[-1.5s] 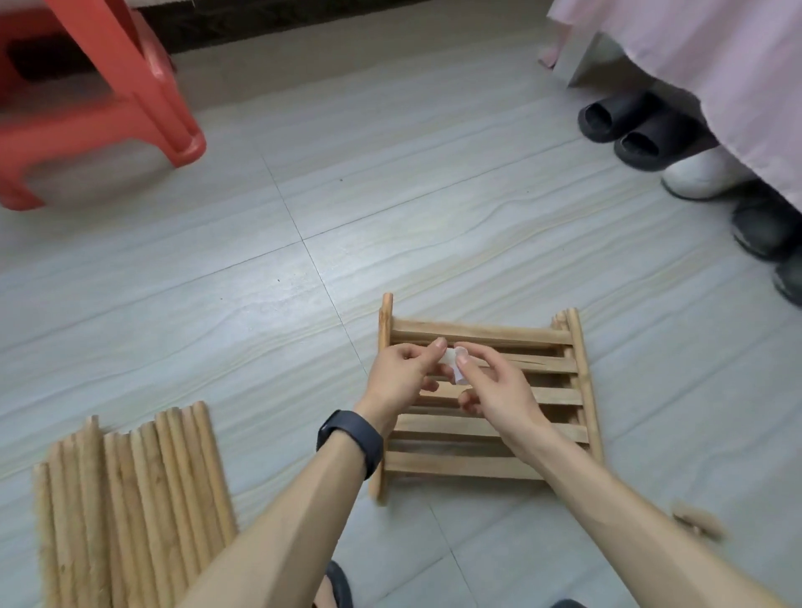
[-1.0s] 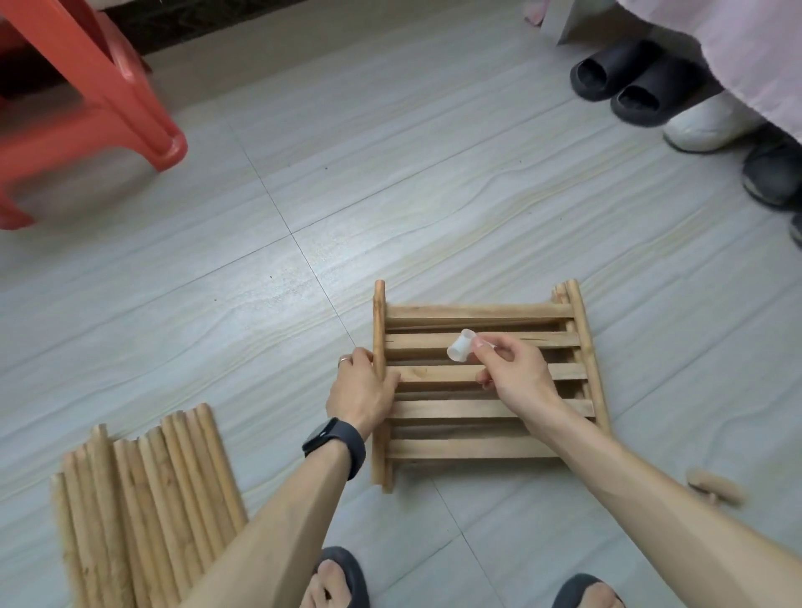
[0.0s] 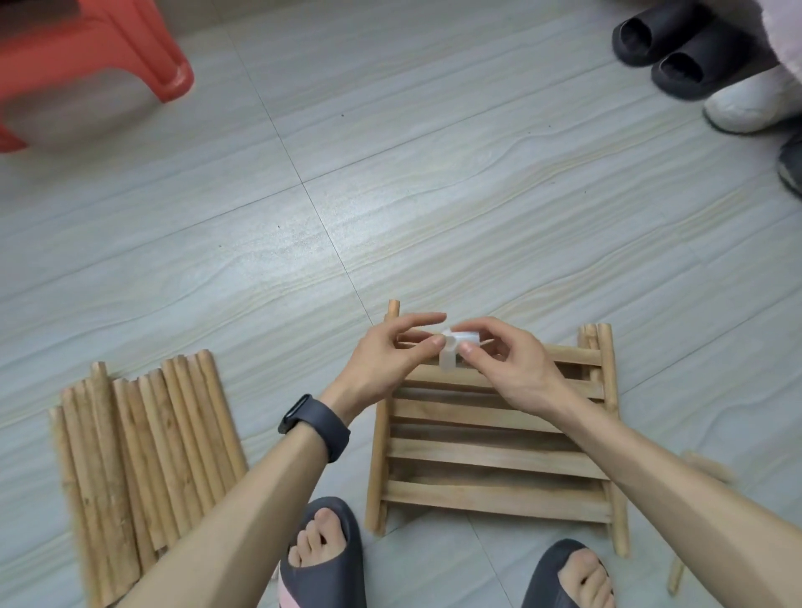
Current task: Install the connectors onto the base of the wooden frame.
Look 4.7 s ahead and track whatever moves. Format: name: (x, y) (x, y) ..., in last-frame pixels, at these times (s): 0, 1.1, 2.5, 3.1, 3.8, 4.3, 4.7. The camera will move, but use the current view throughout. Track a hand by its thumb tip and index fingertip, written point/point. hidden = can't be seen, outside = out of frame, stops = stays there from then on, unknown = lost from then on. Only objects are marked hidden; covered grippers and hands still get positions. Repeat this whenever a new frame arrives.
white plastic connector: (454, 345) (416, 290) (408, 287) (398, 294) stops
left hand: (444, 336)/(447, 315) (408, 292)/(408, 280) (396, 312)/(398, 309) (399, 302)/(387, 280) (393, 306)/(397, 315) (400, 311)/(396, 319) (244, 463)/(244, 448)
right hand: (460, 343)/(453, 331) (425, 296)/(428, 286) (425, 279)/(423, 278) (413, 291)/(402, 284) (410, 291)/(408, 286) (410, 293)/(408, 284) (378, 405)/(401, 358)

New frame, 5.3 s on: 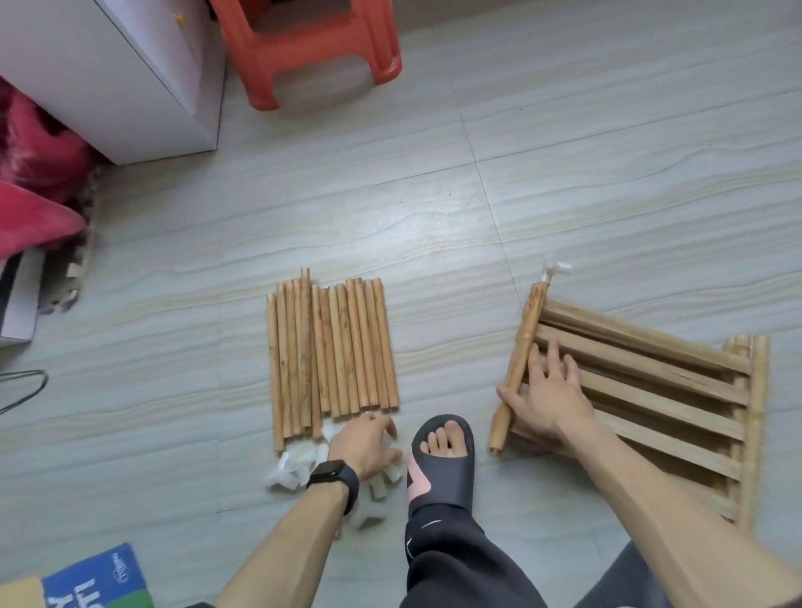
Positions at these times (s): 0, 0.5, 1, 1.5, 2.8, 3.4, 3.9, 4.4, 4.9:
slatted wooden panel: (639, 400) (639, 400) (639, 400) (639, 400) (639, 400) (623, 391) (618, 391) (611, 388) (604, 389)
white plastic connector: hidden (426, 376) outside (799, 315) (796, 308) (767, 311) stops
left hand: (401, 448)/(394, 433) (428, 358)/(428, 353) (801, 201)/outside (777, 330)/(765, 310) (731, 326)/(717, 303) (655, 379)/(664, 322) (655, 377)/(660, 328) (652, 372)/(661, 322) (648, 370)/(658, 320)
right hand: (496, 380)/(539, 344) (513, 376)/(540, 357) outside/(801, 210) (784, 328)/(773, 314) (783, 313)/(786, 299) (749, 314)/(754, 306) (754, 322)/(754, 311) (760, 335)/(763, 316) (749, 327)/(754, 312)

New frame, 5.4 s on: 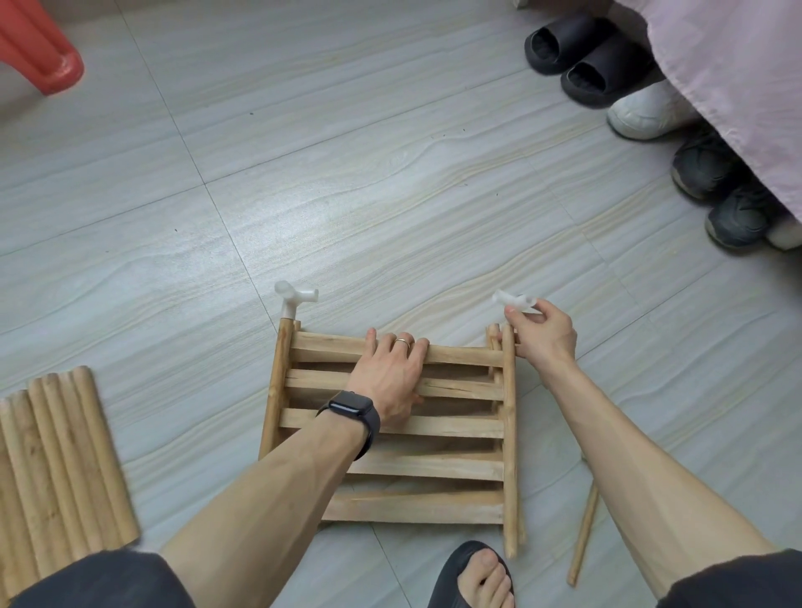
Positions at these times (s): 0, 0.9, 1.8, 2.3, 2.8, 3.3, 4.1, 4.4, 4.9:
slatted wooden panel: (391, 425) (379, 413) (422, 380) (422, 380) (422, 380) (413, 373) (408, 375) stops
slatted wooden panel: (393, 438) (394, 426) (431, 389) (431, 389) (431, 389) (414, 386) (398, 394) stops
white plastic connector: (292, 297) (271, 299) (250, 311) (250, 311) (250, 311) (295, 254) (308, 248) stops
white plastic connector: (515, 303) (478, 300) (462, 309) (451, 315) (451, 315) (476, 303) stops
white plastic connector: hidden hidden hidden (136, 582) (163, 435) (209, 453) (240, 484) (243, 473) (252, 475)
left hand: (422, 395)/(422, 339) (392, 369)/(392, 321) outside outside/(145, 553) (157, 436)/(161, 425) (216, 463)/(214, 440) (258, 477)/(248, 466) (271, 472)/(262, 452) (264, 484)/(253, 447)
right hand: (506, 307)/(509, 303) (520, 333)/(522, 324) (210, 479)/(255, 427) (239, 471)/(250, 408) (253, 390)/(270, 343) (299, 453)/(314, 426) (305, 443)/(325, 427) (305, 442)/(323, 429) (307, 442)/(323, 422)

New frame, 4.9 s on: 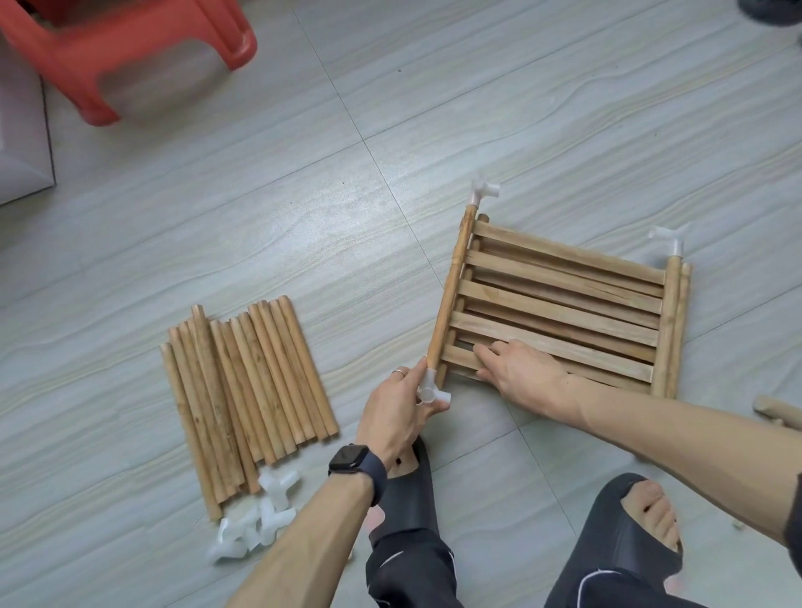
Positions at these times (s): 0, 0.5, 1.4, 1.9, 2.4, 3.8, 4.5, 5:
slatted wooden panel: (558, 315) (567, 295) (590, 269) (552, 272) (537, 279) (538, 279) (507, 316) (504, 314)
slatted wooden panel: (568, 326) (580, 310) (581, 286) (581, 286) (581, 286) (566, 292) (557, 311) (557, 311)
white plastic connector: (481, 189) (462, 189) (444, 185) (444, 185) (445, 184) (454, 186) (420, 219) (415, 213)
white plastic connector: (672, 236) (652, 203) (632, 163) (632, 163) (634, 176) (632, 192) (609, 213) (605, 215)
white plastic connector: (431, 390) (460, 397) (507, 389) hidden hidden hidden hidden hidden
white plastic connector: hidden hidden (571, 315) (658, 361) (672, 405) (670, 412) (628, 430) (616, 425)
left hand: (445, 396)/(430, 367) (331, 470)/(329, 452) (612, 281)/(595, 315) (572, 365)/(571, 323) (529, 352)/(532, 330) (557, 359)/(550, 340) (522, 406)/(525, 385) (514, 398)/(519, 374)
right hand: (477, 366)/(485, 352) (510, 356)/(501, 353) (591, 320)/(581, 306) (693, 361)/(678, 360) (700, 405)/(686, 403) (698, 390)/(691, 399) (657, 416)/(644, 417) (639, 416)/(637, 413)

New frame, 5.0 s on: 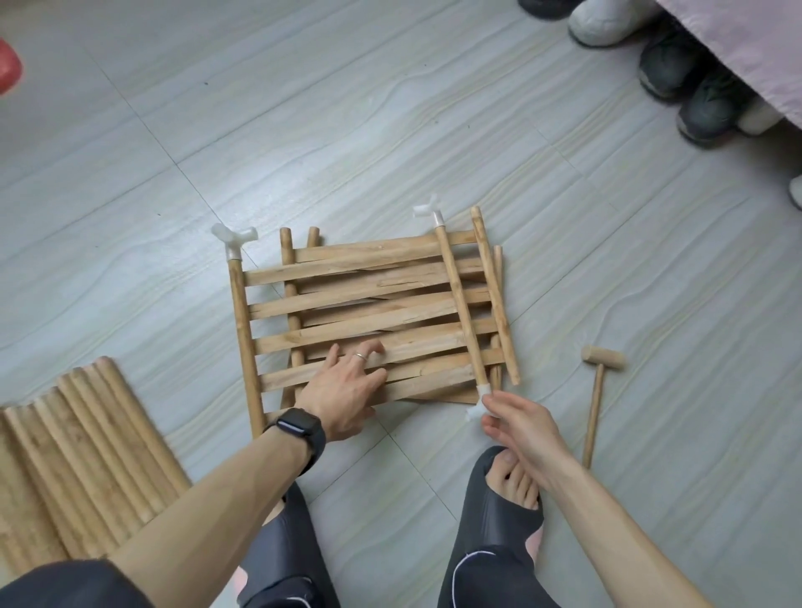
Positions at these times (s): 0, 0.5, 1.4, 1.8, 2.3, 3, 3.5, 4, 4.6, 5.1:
white plastic connector: hidden hidden hidden (254, 486) (265, 476) (265, 476) (263, 472) (263, 473) (266, 469) (259, 462)
round wooden rod: outside outside outside outside outside (234, 385) (405, 461) (408, 474) (396, 462) (381, 471)
left hand: (374, 408)/(375, 382) (375, 409)/(380, 380) (372, 408)/(384, 374) (284, 352)/(285, 346) (64, 498)/(13, 507) (209, 419)/(209, 408) (278, 466)/(264, 453) (270, 468)/(273, 474) (269, 475)/(269, 474) (439, 449)/(431, 408)
right hand: (484, 396)/(488, 391) (486, 413)/(488, 383) (472, 394)/(480, 358) (332, 326)/(335, 296) (312, 394)/(300, 349) (290, 357)/(301, 371) (421, 419)/(419, 438) (422, 435)/(413, 450) (390, 432)/(378, 444) (528, 408)/(525, 427)

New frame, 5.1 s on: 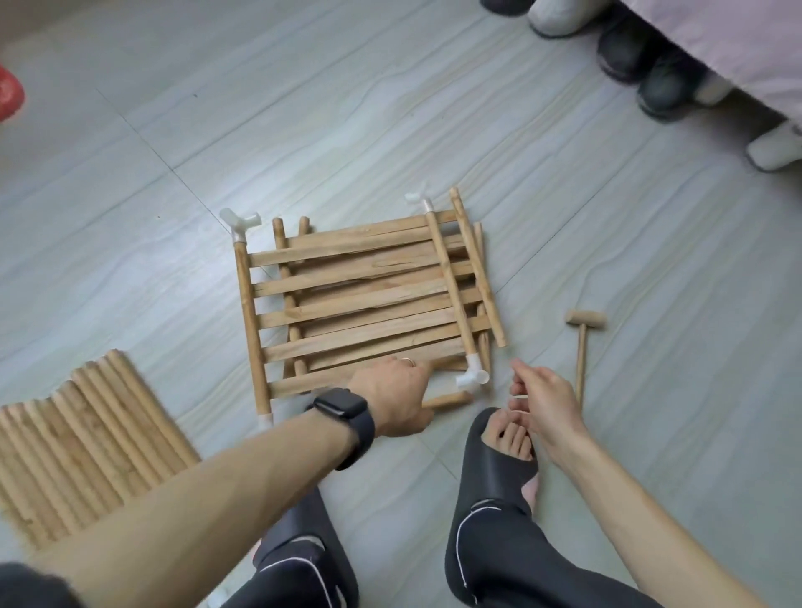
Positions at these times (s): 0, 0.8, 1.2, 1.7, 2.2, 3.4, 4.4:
slatted wooden panel: (353, 302) (345, 292) (348, 294) (348, 294) (346, 294) (334, 259) (339, 236)
white plastic connector: (238, 224) (243, 205) (252, 202) (253, 201) (253, 201) (236, 176) (256, 164)
white plastic connector: (421, 197) (425, 198) (434, 200) (436, 200) (436, 200) (412, 158) (420, 146)
white plastic connector: (264, 424) (249, 410) (248, 407) (246, 408) (246, 408) (240, 374) (228, 338)
white plastic connector: (474, 374) (459, 374) (461, 381) (477, 386) (477, 381) (455, 351) (458, 330)
round wooden rod: (376, 415) (371, 396) (369, 393) (369, 400) (367, 398) (355, 356) (342, 322)
left hand: (431, 402)/(422, 369) (428, 393)/(411, 396) (424, 390)/(405, 385) (423, 400)/(409, 389) (426, 396)/(408, 387) (394, 319)/(413, 299) (432, 280)/(433, 277)
right hand: (513, 361)/(511, 380) (452, 359)/(449, 368) (448, 370)/(461, 381) (480, 368)/(471, 370) (483, 363)/(478, 356) (464, 334)/(446, 339) (462, 284)/(441, 302)

